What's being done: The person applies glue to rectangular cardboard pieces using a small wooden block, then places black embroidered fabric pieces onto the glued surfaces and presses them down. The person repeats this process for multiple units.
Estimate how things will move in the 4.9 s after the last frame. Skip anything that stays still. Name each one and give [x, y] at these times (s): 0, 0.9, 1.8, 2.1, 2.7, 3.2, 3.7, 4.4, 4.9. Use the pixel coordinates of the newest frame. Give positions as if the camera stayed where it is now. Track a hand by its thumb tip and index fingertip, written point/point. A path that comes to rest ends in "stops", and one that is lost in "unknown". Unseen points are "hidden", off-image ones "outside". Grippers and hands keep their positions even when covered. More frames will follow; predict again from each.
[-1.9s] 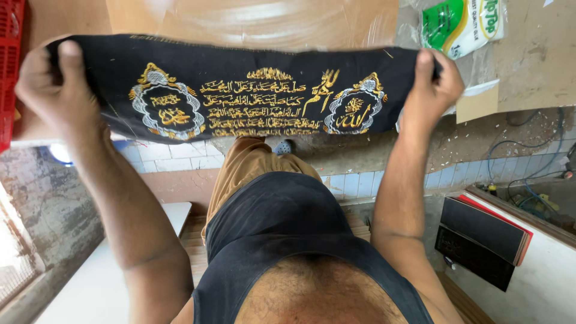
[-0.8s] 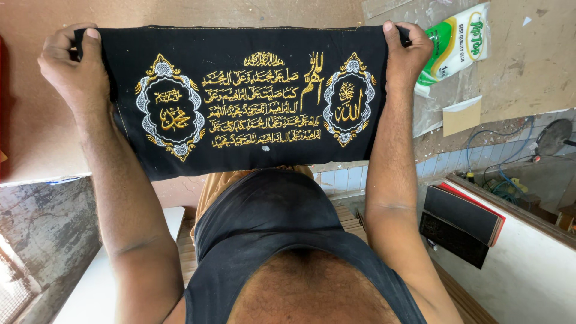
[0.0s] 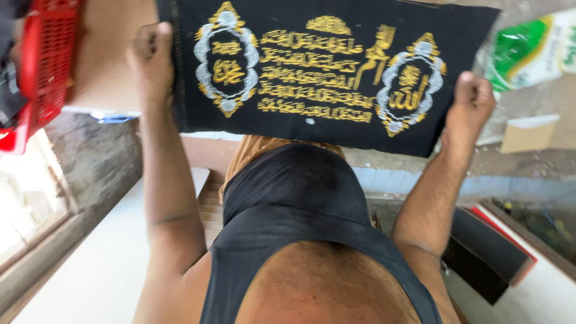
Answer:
black embroidered fabric: [315, 72] [303, 77] [329, 60] [330, 60] [334, 56] [329, 60] [329, 64] [334, 85] [335, 82]
left hand: [166, 31]/[169, 37] [167, 32]/[175, 36] [272, 50]/outside [275, 47]/outside [269, 43]/outside [275, 41]/outside [278, 43]/outside [418, 108]/[400, 67] [415, 107]/[405, 66]
right hand: [465, 72]/[461, 85] [476, 74]/[466, 89] [412, 69]/[473, 20] [417, 66]/[480, 20] [248, 97]/[281, 22] [380, 64]/[450, 29] [447, 114]/[489, 99] [463, 118]/[439, 118] [449, 117]/[426, 114]

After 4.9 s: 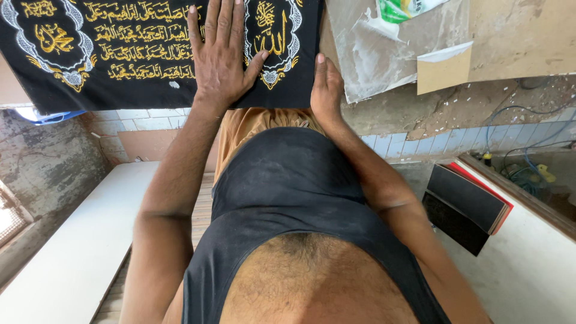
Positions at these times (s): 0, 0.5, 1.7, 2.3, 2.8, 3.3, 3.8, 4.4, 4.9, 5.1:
black embroidered fabric: [162, 31] [142, 27] [134, 1] [131, 6] outside [184, 9] [183, 11] [209, 10] [187, 4] [195, 4]
left hand: [266, 50]/outside outside [283, 105]/[299, 71] [63, 18]/outside outside outside outside outside outside outside
right hand: [321, 58]/[309, 61] outside outside outside outside [224, 0]/outside [225, 2]/outside [20, 63]/outside outside [56, 27]/outside

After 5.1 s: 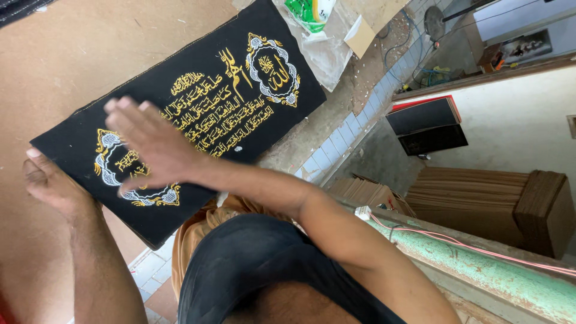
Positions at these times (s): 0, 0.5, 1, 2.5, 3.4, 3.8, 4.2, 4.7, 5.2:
black embroidered fabric: [198, 119] [205, 126] [204, 128] [198, 125] [207, 135] [213, 128] [210, 116] [191, 141] [199, 123]
left hand: [35, 157]/[60, 154] [68, 204]/[95, 191] [106, 206]/[123, 204] [97, 213]/[119, 210] [263, 165]/[226, 139] [260, 159]/[229, 134] [262, 152]/[224, 127] [198, 220]/[192, 232] [106, 247]/[98, 246]
right hand: [125, 190]/[118, 114] [105, 229]/[79, 163] [90, 228]/[73, 165] [176, 104]/[191, 55] [232, 60]/[260, 22] [263, 97]/[287, 54] [294, 136]/[310, 93] [307, 119]/[306, 105] [326, 97]/[317, 86]

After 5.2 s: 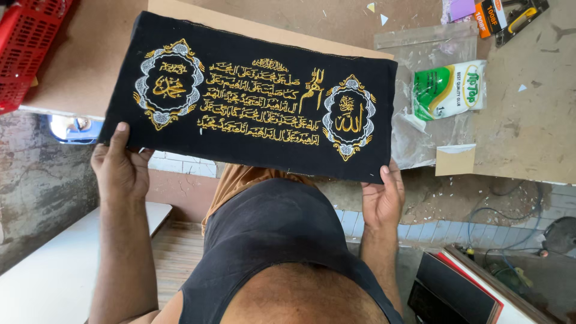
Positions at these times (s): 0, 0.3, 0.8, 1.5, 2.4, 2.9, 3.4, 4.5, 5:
black embroidered fabric: [261, 101] [245, 17] outside outside outside outside outside stops
small wooden glue spreader block: [455, 160] [455, 160] [455, 160] [455, 160] [455, 160] [455, 160] [455, 160] [457, 143] [445, 143]
left hand: [126, 125]/[125, 120] [74, 25]/[67, 6] outside outside unknown
right hand: [383, 170]/[385, 156] [393, 116]/[403, 97] outside outside outside outside [417, 83]/[465, 76] [471, 157]/[473, 144] [455, 155]/[454, 142]

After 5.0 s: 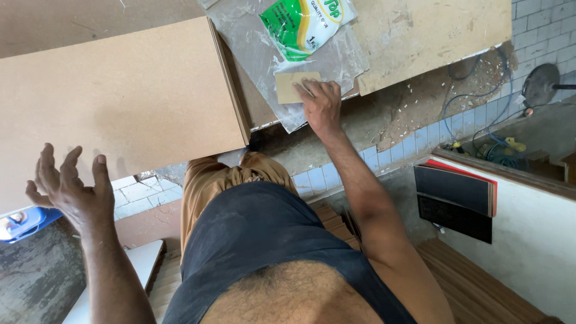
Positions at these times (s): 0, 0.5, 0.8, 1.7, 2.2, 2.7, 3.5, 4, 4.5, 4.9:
rectangular cardboard piece: [108, 112] [116, 111] [145, 118] [168, 102] [173, 96] [147, 91] [165, 103] [156, 105] [149, 97] [123, 87]
small wooden glue spreader block: [297, 87] [271, 142] [194, 152] [54, 201] [103, 185] [205, 166] [165, 206] [124, 193] [116, 189] [220, 198]
left hand: [96, 163]/[79, 157] outside [17, 116]/outside [55, 100]/[20, 82] [58, 88]/[27, 68] [69, 146]/[44, 142] [105, 150]/[110, 120] [101, 153]/[103, 124] [93, 158]/[95, 129] [118, 194]/[117, 169]
right hand: [305, 95]/[294, 85] [264, 160]/[264, 146] [186, 180]/[183, 168] [51, 223]/[38, 214] [83, 217]/[86, 207] [198, 191]/[198, 180] [172, 219]/[160, 210] [128, 219]/[128, 208] [120, 212]/[116, 205] [210, 219]/[213, 207]

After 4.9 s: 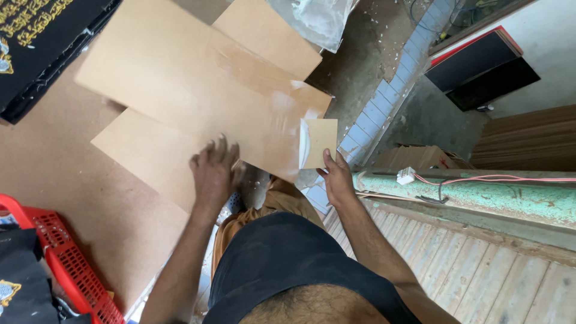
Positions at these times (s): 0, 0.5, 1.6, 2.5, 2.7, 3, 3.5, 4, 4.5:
rectangular cardboard piece: [203, 86] [255, 94] [231, 98] [234, 110] [232, 117] [228, 118] [227, 113] [223, 119] [223, 114]
small wooden glue spreader block: [318, 143] [372, 65] [314, 98] [296, 69] [278, 82] [211, 189] [196, 151] [204, 123] [224, 149]
left hand: [243, 166]/[234, 142] [232, 192]/[200, 165] [220, 194]/[177, 183] [163, 161]/[157, 166] [162, 163]/[157, 166] [158, 167]/[154, 171] [156, 167]/[153, 170] [154, 172]/[151, 176] [152, 174]/[147, 176]
right hand: [326, 152]/[320, 145] [381, 72]/[374, 69] [326, 104]/[318, 98] [303, 87]/[302, 82] [278, 98]/[280, 102] [232, 186]/[234, 182] [218, 163]/[218, 159] [218, 137]/[217, 134] [242, 166]/[240, 161]

